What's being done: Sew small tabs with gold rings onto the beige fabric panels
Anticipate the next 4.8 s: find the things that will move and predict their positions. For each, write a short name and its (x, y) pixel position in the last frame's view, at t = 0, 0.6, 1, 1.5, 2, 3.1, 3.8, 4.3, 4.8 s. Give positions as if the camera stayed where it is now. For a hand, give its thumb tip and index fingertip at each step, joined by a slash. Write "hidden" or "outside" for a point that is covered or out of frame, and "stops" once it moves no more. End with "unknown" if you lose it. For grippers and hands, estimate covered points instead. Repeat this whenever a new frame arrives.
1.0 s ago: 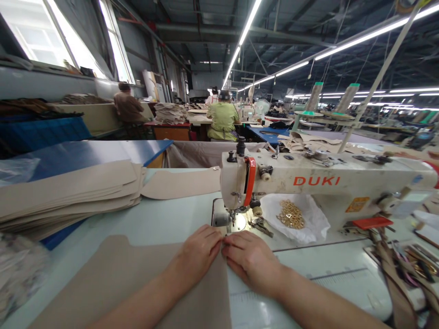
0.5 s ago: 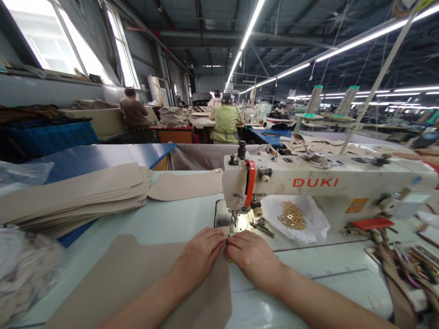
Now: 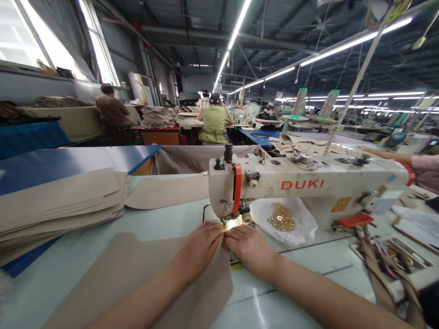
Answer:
beige fabric panel: (147, 281) (155, 266) (154, 270) (150, 274) (153, 269) (128, 290) (94, 294) (166, 173) (166, 193)
small beige tab with gold ring: (225, 229) (225, 225) (225, 225) (225, 228) (224, 227) (218, 234) (204, 242) (198, 140) hidden
left hand: (222, 234)/(228, 235) (223, 229)/(227, 233) (222, 229)/(227, 232) (218, 235)/(226, 233) (217, 236)/(225, 232) (213, 240)/(221, 236) (78, 298)/(111, 275) (188, 183)/(185, 175) (164, 200)/(162, 190)
right hand: (226, 250)/(227, 249) (227, 245)/(227, 245) (227, 244)/(225, 242) (226, 253)/(225, 252) (225, 253)/(224, 251) (219, 261)/(218, 261) (218, 265)/(208, 260) (222, 257)/(210, 260) (222, 260)/(211, 264)

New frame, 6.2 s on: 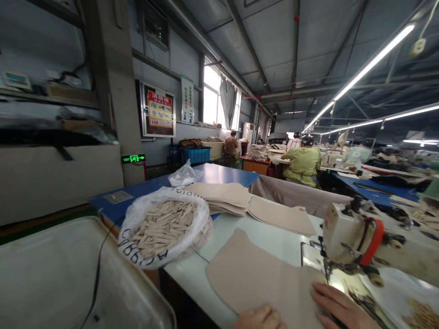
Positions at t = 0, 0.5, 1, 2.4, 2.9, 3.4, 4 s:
small beige fabric tab: hidden hidden hidden (315, 261) (318, 264) (326, 278) (326, 279)
small gold ring: hidden hidden hidden hidden (391, 297) (341, 283) (333, 282)

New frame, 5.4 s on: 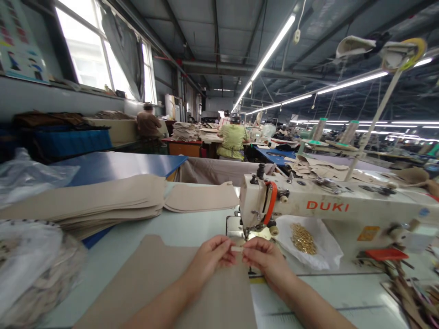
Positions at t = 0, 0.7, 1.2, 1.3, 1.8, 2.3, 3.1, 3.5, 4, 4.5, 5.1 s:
beige fabric panel: (171, 285) (171, 285) (171, 285) (171, 285) (171, 285) (171, 285) (171, 285) (171, 285) (171, 285) (171, 285) (182, 288)
small beige fabric tab: (235, 249) (237, 263) (238, 258) (239, 256) (240, 256) (242, 256) (244, 257) (239, 256) (243, 255) stops
small gold ring: (242, 249) (240, 263) (240, 258) (241, 258) (242, 256) (243, 256) (239, 257) (235, 256) hidden hidden hidden
left hand: (237, 242)/(235, 248) (238, 270)/(234, 265) (239, 263)/(233, 260) (240, 260)/(233, 258) (242, 257)/(235, 255) (243, 258)/(241, 260) (236, 254)/(239, 245) (227, 265)/(235, 254) (240, 255)/(241, 266) stops
right hand: (243, 251)/(245, 251) (237, 271)/(240, 264) (245, 258)/(244, 265) (245, 257)/(244, 264) (244, 259)/(245, 256) (244, 259)/(245, 263) (251, 262)/(250, 265) (244, 261)/(244, 262) (244, 258)/(247, 259) (258, 264)/(253, 269) (245, 278)/(244, 280)

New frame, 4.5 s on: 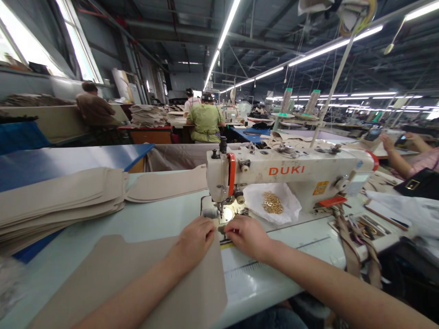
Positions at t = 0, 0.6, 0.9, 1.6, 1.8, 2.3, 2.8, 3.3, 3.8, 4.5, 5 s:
beige fabric panel: (139, 282) (140, 276) (140, 274) (142, 274) (141, 274) (140, 275) (157, 253) (161, 248) (162, 247) (158, 253) (159, 251)
small beige fabric tab: (217, 229) (216, 229) (215, 232) (216, 231) (216, 228) (216, 226) (220, 215) stops
left hand: (211, 230)/(213, 238) (213, 229)/(214, 238) (212, 229)/(215, 237) (213, 228)/(216, 237) (214, 229)/(215, 237) (214, 229)/(217, 236) (219, 217)/(222, 221) (219, 215)/(223, 218) stops
right hand: (230, 234)/(226, 239) (216, 249)/(217, 250) (217, 250)/(216, 255) (216, 249)/(215, 253) (217, 246)/(214, 244) (216, 245)/(217, 245) (223, 232)/(223, 231) (223, 231)/(223, 229) (223, 229)/(223, 227) (221, 235)/(220, 234) (222, 233)/(221, 233)

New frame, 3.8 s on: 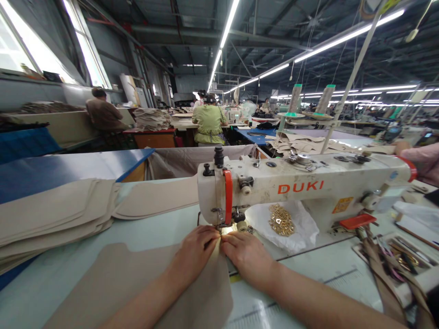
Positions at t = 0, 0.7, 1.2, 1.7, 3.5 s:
beige fabric panel: (145, 286) (140, 295) (140, 292) (141, 290) (49, 120)
left hand: (216, 237)/(221, 239) (215, 243)/(222, 239) (216, 242)/(222, 239) (217, 240)/(223, 239) (92, 167)/(99, 148)
right hand: (223, 255)/(223, 252) (220, 265)/(219, 263) (222, 262)/(220, 260) (221, 260)/(218, 258) (212, 279)/(205, 271)

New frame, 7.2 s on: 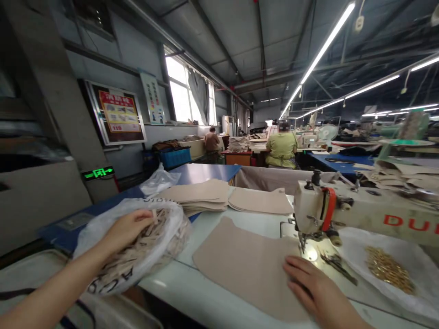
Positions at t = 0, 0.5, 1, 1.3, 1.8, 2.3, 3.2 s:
small beige fabric tab: hidden (180, 217) (305, 255) (311, 255) (298, 244) (296, 242) (300, 249)
left hand: (149, 219)/(150, 225) (180, 216)/(178, 221) (301, 257)/(310, 264) (308, 258)/(313, 259) (298, 245)/(299, 247) (295, 243)/(296, 244) (302, 253)/(301, 256)
right hand: (291, 284)/(281, 268) (290, 285)/(278, 269) (308, 257)/(297, 258) (315, 255)/(307, 256) (374, 253)/(365, 255) (365, 255)/(363, 261) (327, 255)/(326, 251)

